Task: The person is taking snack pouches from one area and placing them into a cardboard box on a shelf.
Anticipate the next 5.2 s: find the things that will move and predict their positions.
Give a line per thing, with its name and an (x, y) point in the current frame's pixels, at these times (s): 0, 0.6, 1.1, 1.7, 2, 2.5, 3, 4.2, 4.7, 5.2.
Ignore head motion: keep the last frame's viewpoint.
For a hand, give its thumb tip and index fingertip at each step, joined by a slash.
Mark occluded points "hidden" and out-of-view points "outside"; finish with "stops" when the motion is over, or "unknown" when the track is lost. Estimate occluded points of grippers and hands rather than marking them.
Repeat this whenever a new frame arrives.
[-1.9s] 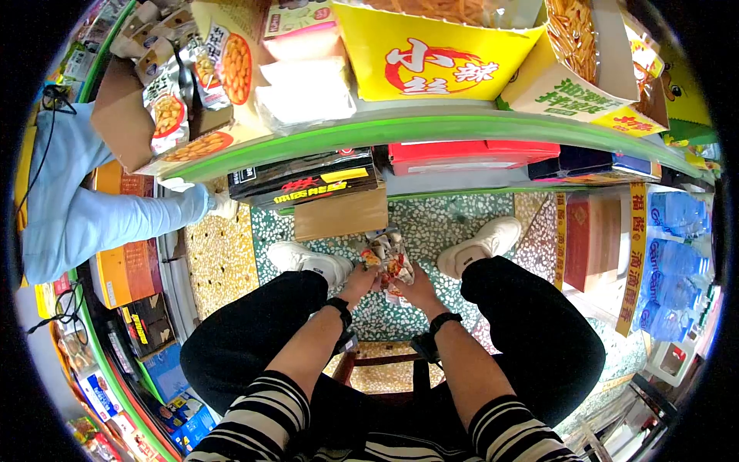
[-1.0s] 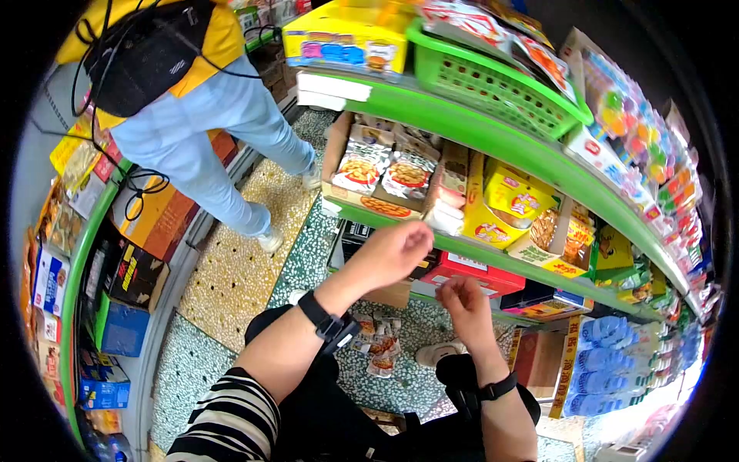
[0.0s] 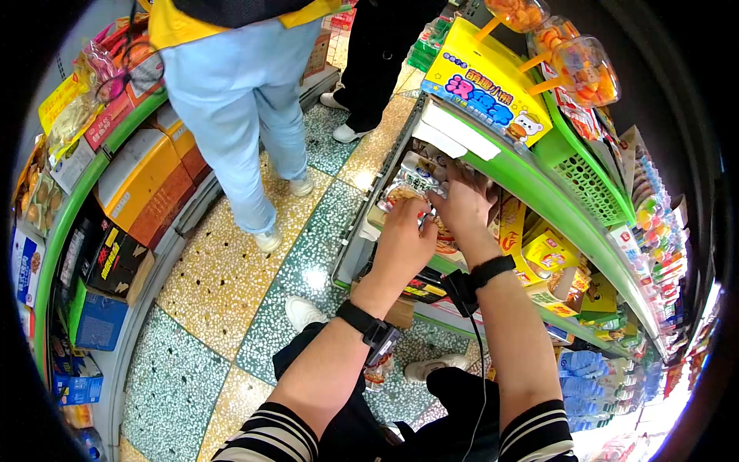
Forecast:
bunch of silver peanut pouches: (416, 191) (420, 193) (423, 195) (425, 202) (423, 201) (434, 201) (450, 271) (439, 354) (429, 362) (378, 352)
left hand: (428, 220)/(425, 208) (426, 222)/(427, 214) (428, 224)/(428, 217) (425, 224)/(427, 216) (425, 224)/(426, 216) (421, 217)/(421, 210) (446, 265)/(440, 246) (448, 352)/(445, 350) (414, 350)/(404, 341) (410, 341)/(401, 331)
right hand: (433, 198)/(452, 161) (435, 205)/(450, 177) (434, 194)/(446, 179) (444, 189)/(446, 176) (442, 185)/(442, 170) (455, 185)/(463, 173) (487, 272)/(488, 265) (461, 361)/(457, 351) (442, 359)/(443, 352) (381, 354)/(392, 349)

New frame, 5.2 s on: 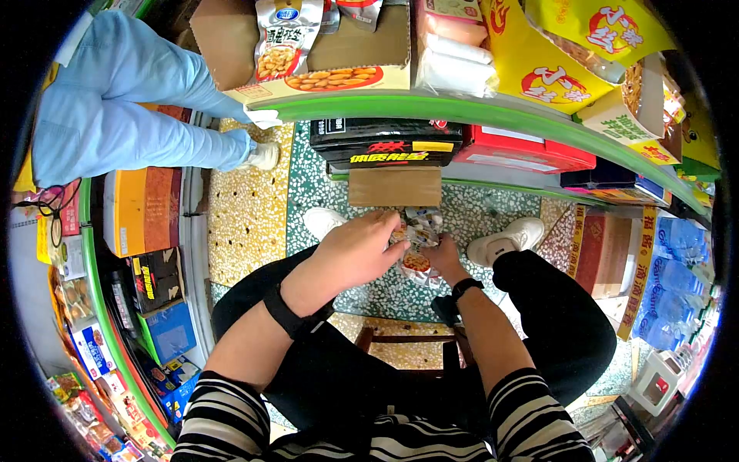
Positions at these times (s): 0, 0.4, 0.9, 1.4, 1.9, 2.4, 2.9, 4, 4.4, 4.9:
bunch of silver peanut pouches: (284, 38) (284, 38) (284, 38) (284, 38) (270, 39) (229, 30) (456, 261) (528, 270) (499, 276) (472, 262)
left hand: (405, 246)/(392, 230) (409, 244)/(396, 226) (374, 176)/(363, 167) (262, 77)/(239, 57) (240, 97)/(228, 84) (223, 92)/(213, 85) (427, 308)/(437, 195) (519, 297)/(509, 227) (491, 305)/(481, 246) (432, 280)/(416, 255)
right hand: (419, 247)/(434, 235) (436, 252)/(453, 236) (421, 226)/(426, 214) (268, 23)/outside (270, 31)/outside outside (554, 194)/(551, 185) (538, 242)/(539, 221) (494, 257)/(502, 240) (481, 249)/(492, 228)

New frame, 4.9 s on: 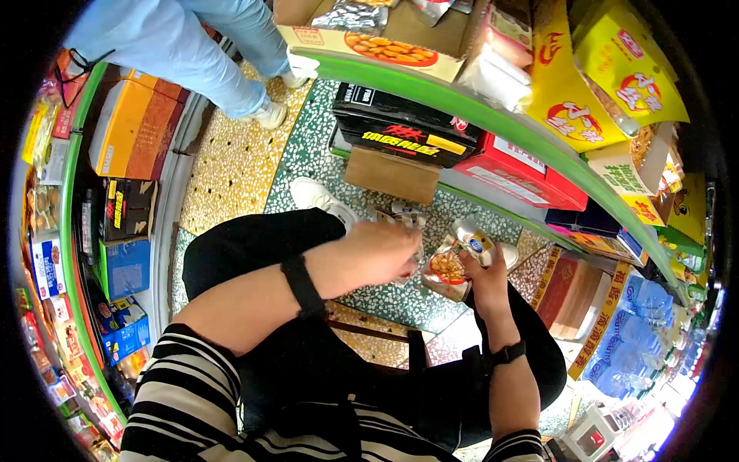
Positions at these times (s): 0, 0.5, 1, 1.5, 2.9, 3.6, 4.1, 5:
bunch of silver peanut pouches: (457, 260) (392, 254) (372, 258) (372, 258) (372, 258) (372, 258) hidden hidden
small bunch of silver peanut pouches: outside outside outside outside outside (379, 102) (449, 253) (391, 246)
left hand: (415, 269)/(404, 241) (380, 210)/(367, 184) (376, 201)/(364, 177) (388, 157)/(375, 143) (340, 75)/(338, 31) (335, 68)/outside (431, 258)/(435, 238) (413, 213)/(404, 191)
right hand: (464, 253)/(477, 238) (405, 243)/(422, 232) (399, 241)/(409, 235) (440, 234)/(442, 223) outside (532, 203)/(568, 205) (461, 257)/(472, 240) (400, 247)/(408, 237)

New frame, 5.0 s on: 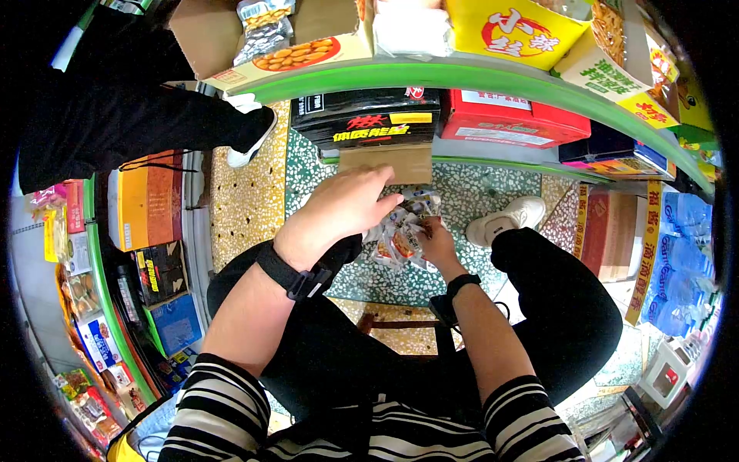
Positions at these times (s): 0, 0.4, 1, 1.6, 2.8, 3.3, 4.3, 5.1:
small bunch of silver peanut pouches: (408, 234) (411, 238) (430, 247) (458, 272) stops
silver peanut pouch: (264, 28) (264, 28) (264, 28) (264, 28) (254, 21) (257, 11) (447, 122) (518, 221)
left hand: (397, 198)/(385, 179) (398, 203)/(385, 183) (400, 207)/(390, 187) (335, 123)/(332, 120) (257, 111)/(262, 110) (213, 87)/(251, 74) (388, 99)/(402, 70) (522, 240)/(523, 217)
right hand: (417, 233)/(423, 220) (434, 228)/(435, 221) (457, 232)/(456, 228) (394, 158)/(389, 150) (249, 42)/(261, 7) outside (505, 187)/(474, 147) (549, 177)/(537, 176)

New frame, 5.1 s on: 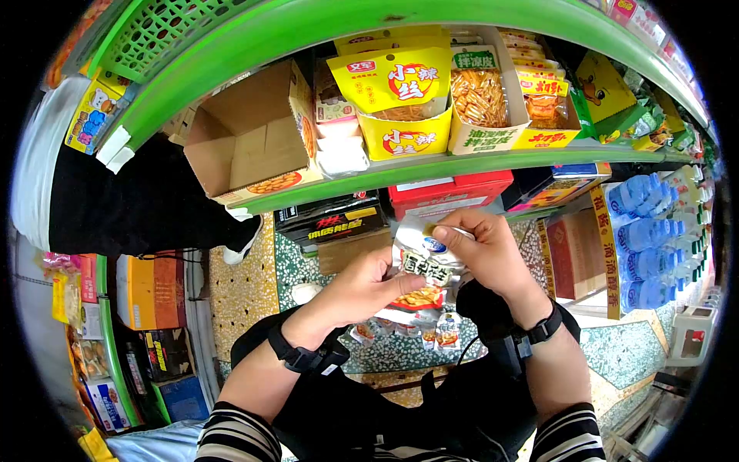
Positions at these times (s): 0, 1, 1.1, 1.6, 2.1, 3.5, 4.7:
silver peanut pouch: (425, 268) (417, 254) (413, 265) (415, 256) (420, 269) (330, 247) (334, 244)
left hand: (426, 279)/(430, 265) (406, 252)/(416, 242) (409, 255)/(418, 239) (402, 252)/(409, 237) (412, 283)/(418, 271) (318, 262)/(313, 254) (320, 260)/(314, 252)
right hand: (434, 233)/(432, 235) (443, 238)/(435, 244) (439, 245)/(430, 249) (423, 265)/(420, 252) (428, 277)/(420, 271) (376, 309)/(377, 289) (389, 321)/(393, 314)

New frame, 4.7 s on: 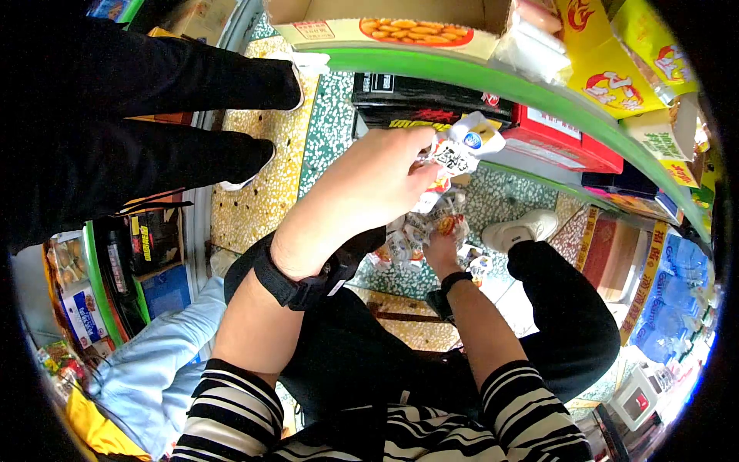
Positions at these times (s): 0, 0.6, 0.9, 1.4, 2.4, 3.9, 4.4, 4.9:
silver peanut pouch: (457, 155) (461, 158) (465, 154) (462, 147) (554, 198) hidden hidden hidden
silver peanut pouch: hidden hidden hidden (432, 252) (579, 212) hidden hidden hidden
left hand: (437, 172)/(425, 156) (441, 174)/(428, 161) (449, 170)/(433, 154) (447, 154)/(450, 133) (551, 238)/(555, 176) unknown
right hand: (427, 247)/(432, 238) (394, 260)/(409, 261) (403, 245)/(411, 244) (461, 268)/(463, 254) (595, 197)/(596, 167) unknown

